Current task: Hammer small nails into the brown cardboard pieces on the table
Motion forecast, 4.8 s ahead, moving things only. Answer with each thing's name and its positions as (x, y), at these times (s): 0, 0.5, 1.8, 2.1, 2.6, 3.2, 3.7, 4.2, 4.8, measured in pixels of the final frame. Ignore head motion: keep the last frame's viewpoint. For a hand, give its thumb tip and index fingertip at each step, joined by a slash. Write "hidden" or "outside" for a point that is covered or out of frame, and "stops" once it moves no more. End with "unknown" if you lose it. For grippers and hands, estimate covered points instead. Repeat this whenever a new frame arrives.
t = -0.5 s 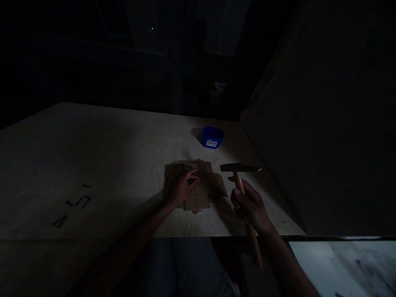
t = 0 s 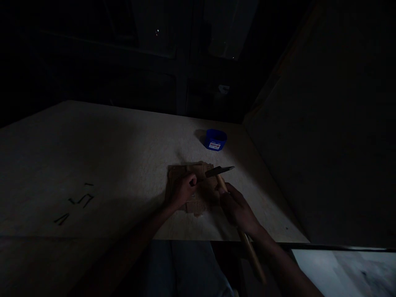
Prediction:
hammer with wooden handle: (237, 197) (228, 195) (226, 191) (229, 196) (226, 196) (226, 196) (227, 195) (232, 196) (235, 196)
left hand: (198, 183)/(194, 185) (195, 185)/(193, 188) (198, 183)/(195, 185) (199, 182)/(198, 182) (198, 183)/(201, 179) (198, 180)/(203, 183) (201, 182)/(203, 181) (143, 184)/(146, 179) (53, 232)/(57, 226)

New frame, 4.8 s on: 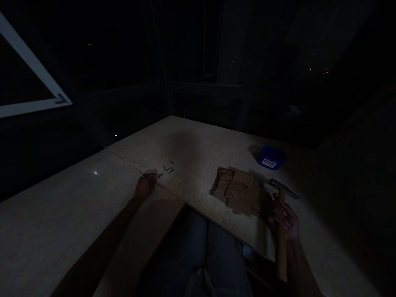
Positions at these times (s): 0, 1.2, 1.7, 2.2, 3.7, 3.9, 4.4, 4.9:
hammer with wooden handle: (282, 213) (281, 213) (277, 211) (272, 211) stops
small dark nail: (159, 175) (192, 170) (236, 178) (244, 184) stops
left hand: (156, 178)/(157, 176) (191, 167)/(190, 167) (240, 179)/(238, 177) (242, 184)/(244, 181) (243, 185)/(246, 184) (243, 185)/(246, 181) (243, 185)/(245, 183) (243, 186)/(245, 185)
right hand: (278, 204)/(278, 196) (278, 202)/(279, 197) (274, 199)/(273, 195) (264, 198)/(262, 194) stops

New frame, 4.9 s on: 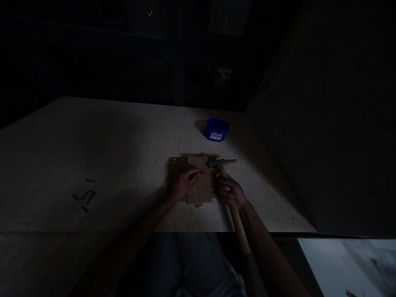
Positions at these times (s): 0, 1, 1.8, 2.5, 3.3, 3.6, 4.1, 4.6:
hammer with wooden handle: (229, 189) (224, 188) (222, 181) (217, 181) (218, 182) (218, 182) (220, 182) (225, 185)
left hand: (199, 174)/(201, 172) (198, 176)/(200, 170) (198, 174)/(199, 167) (199, 173)/(199, 167) (202, 174)/(204, 171) (202, 173)/(205, 172) (201, 176)/(202, 169) (138, 181)/(139, 175)
right hand: (220, 181)/(218, 176) (212, 180)/(208, 179) (213, 170)/(211, 172) (212, 167)/(213, 171) (214, 168)/(215, 171) (214, 168)/(215, 171) (216, 168)/(215, 170) (223, 171)/(220, 170)

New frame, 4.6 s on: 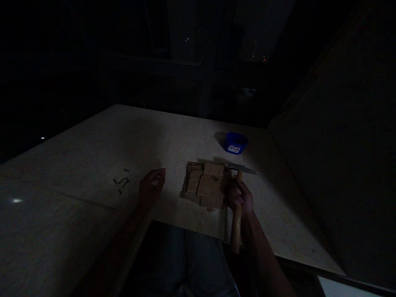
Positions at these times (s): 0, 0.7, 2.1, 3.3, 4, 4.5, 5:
hammer with wooden handle: (238, 195) (243, 197) (237, 195) (237, 195) (243, 198) (252, 202) (244, 193)
small dark nail: (120, 191) hidden (215, 179) stops
left hand: (164, 176)/(165, 172) (118, 195)/(124, 192) (212, 177)/(215, 177) stops
right hand: (238, 181)/(235, 179) (240, 186)/(242, 184) (234, 181)/(231, 179) (233, 182)/(231, 179) (232, 186)/(228, 184) (241, 184)/(240, 194) (232, 182)/(233, 188)

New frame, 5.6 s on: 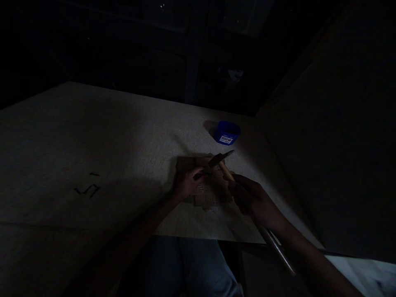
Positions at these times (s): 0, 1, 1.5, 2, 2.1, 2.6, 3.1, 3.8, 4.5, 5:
hammer with wooden handle: (240, 193) (233, 194) (235, 183) (228, 187) (227, 188) (228, 188) stops
left hand: (205, 176)/(207, 170) (203, 177)/(206, 174) (206, 176)/(208, 172) (208, 177)/(212, 175) (208, 177)/(211, 175) (208, 177)/(211, 173) (209, 177)/(213, 175) (209, 176)/(210, 175) (199, 175)/(201, 166) (74, 202)/(74, 194)
right hand: (229, 183)/(230, 191) (222, 184)/(215, 187) (228, 173)/(222, 174) (226, 176)/(220, 174) (226, 176)/(220, 174) (226, 176)/(220, 174) (226, 176)/(221, 174) (226, 177)/(221, 175) (228, 177)/(222, 175) (229, 181)/(225, 177)

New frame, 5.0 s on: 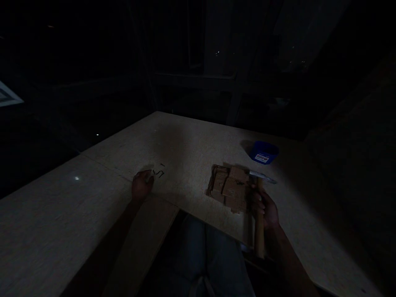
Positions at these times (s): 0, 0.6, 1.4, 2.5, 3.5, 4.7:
hammer with wooden handle: (260, 200) (268, 203) (267, 201) (262, 200) (267, 195) (257, 197)
small dark nail: hidden hidden (233, 173) (236, 180) stops
left hand: (154, 176)/(154, 172) (157, 176)/(159, 178) (236, 177)/(231, 175) (236, 180)/(237, 183) (235, 183)/(237, 185) (233, 184)/(232, 188)
right hand: (259, 191)/(255, 187) (269, 195)/(270, 189) (267, 192)/(266, 187) (261, 191)/(257, 187) (257, 186)/(253, 189) (249, 190)/(244, 187)

